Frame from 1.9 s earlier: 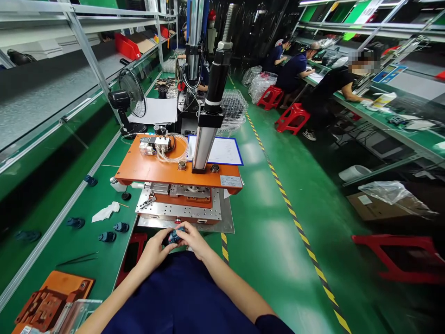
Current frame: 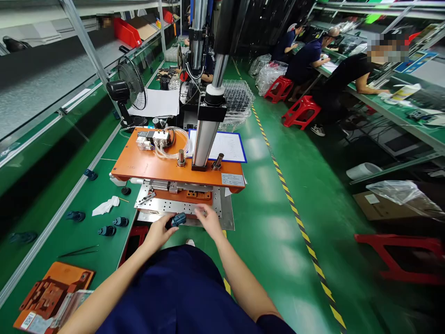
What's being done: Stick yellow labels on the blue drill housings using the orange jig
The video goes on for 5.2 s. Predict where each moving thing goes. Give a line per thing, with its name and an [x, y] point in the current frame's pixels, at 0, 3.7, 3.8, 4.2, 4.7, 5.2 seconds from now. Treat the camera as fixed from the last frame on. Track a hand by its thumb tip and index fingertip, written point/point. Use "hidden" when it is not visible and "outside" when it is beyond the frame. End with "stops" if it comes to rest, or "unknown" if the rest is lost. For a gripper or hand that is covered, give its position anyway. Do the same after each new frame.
blue drill housing: [177, 220] outside stops
blue drill housing: [24, 238] outside [0, 263] [1, 306] [32, 311] [47, 300]
clear hinged jig lid: [75, 307] [75, 307] [75, 307] [75, 307] [75, 307] [88, 311]
left hand: [176, 227]/[177, 216] outside/[4, 254] outside outside/[19, 284] outside/[56, 316] [70, 333]/[71, 332]

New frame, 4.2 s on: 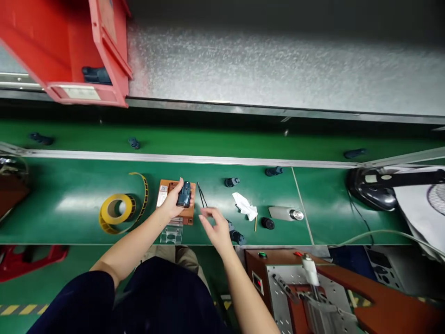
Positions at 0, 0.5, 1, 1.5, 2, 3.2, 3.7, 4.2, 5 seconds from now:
blue drill housing: [184, 194] [177, 205] [177, 195] stops
black tweezers: [202, 194] [202, 194] [202, 194] [203, 198] [210, 195] [161, 181] [183, 183] [197, 190] [197, 190]
clear hinged jig lid: [172, 233] [172, 233] [173, 237] [178, 209] stops
left hand: [182, 177]/[194, 188] [164, 213]/[172, 221] [164, 240]/[162, 231] [167, 202]/[172, 201] [146, 181]/[146, 177] [144, 197]/[142, 202] [151, 187]/[146, 179] [174, 225]/[179, 215] [175, 223]/[179, 211]
right hand: [200, 217]/[199, 210] [176, 218]/[177, 194] [174, 208]/[175, 185] [203, 205]/[208, 201] [209, 205]/[212, 205] [152, 188]/[155, 186] [172, 188]/[175, 187] [185, 194]/[187, 194] [185, 195]/[186, 194]

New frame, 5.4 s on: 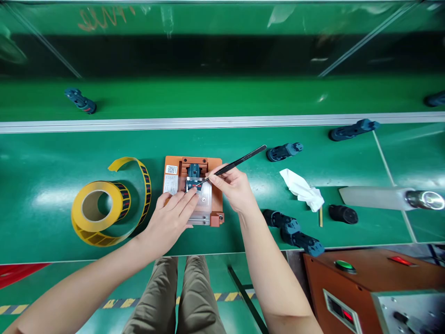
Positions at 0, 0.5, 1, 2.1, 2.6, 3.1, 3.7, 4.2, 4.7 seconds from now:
black tweezers: [235, 164] [277, 163] [228, 174] [240, 178] stops
clear hinged jig lid: [197, 199] [197, 199] [193, 244] stops
left hand: [190, 218]/[198, 197] [198, 203]/[194, 172] [191, 266]/[199, 258] [183, 240]/[192, 223] unknown
right hand: [209, 176]/[211, 174] [244, 172]/[244, 166] [225, 188]/[224, 174] [182, 196]/[198, 180] unknown

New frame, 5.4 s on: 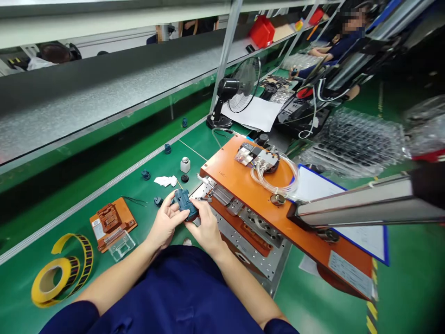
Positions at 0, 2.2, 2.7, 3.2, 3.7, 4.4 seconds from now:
blue drill housing: [185, 204] [179, 227] [216, 249] [227, 250] [229, 252] [232, 257]
left hand: [189, 211]/[180, 191] [179, 236]/[184, 223] [211, 259]/[220, 244] [223, 261]/[230, 246] stops
right hand: [188, 219]/[189, 201] [181, 225]/[183, 222] [218, 247]/[217, 244] [230, 249]/[229, 246] [232, 251]/[231, 248] [235, 258]/[237, 255]

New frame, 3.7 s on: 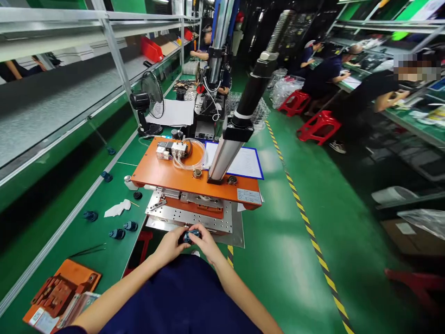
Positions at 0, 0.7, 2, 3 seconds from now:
right hand: [189, 234]/[191, 232] [194, 238]/[196, 234] [196, 239]/[197, 236] [198, 239]/[199, 236]

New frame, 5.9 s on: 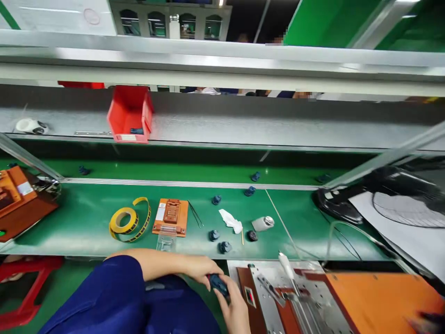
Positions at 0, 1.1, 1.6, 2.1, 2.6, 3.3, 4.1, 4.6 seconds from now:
blue drill housing: [218, 284] [140, 172] stops
blue drill housing: [216, 199] [216, 199] [217, 199] [182, 226] [173, 209] [173, 208] [173, 208] hidden
black tweezers: [195, 213] [195, 213] [195, 213] [195, 213] [195, 213] [195, 212] [182, 197] [162, 190]
clear hinged jig lid: [166, 244] [166, 244] [166, 244] [166, 244] [166, 244] [171, 218] stops
left hand: [215, 301]/[220, 284] [185, 172]/[185, 169] [220, 193]/[219, 193] [182, 212]/[187, 221] [163, 243]/[156, 239] [165, 207]/[166, 208] [145, 202]/[145, 200] [144, 205]/[143, 206]
right hand: [218, 289]/[218, 277] [192, 242]/[190, 242] [199, 252]/[197, 252] [178, 235]/[182, 211] [173, 216]/[173, 199] [196, 218]/[198, 220] [172, 202]/[174, 201] [154, 194]/[156, 193]

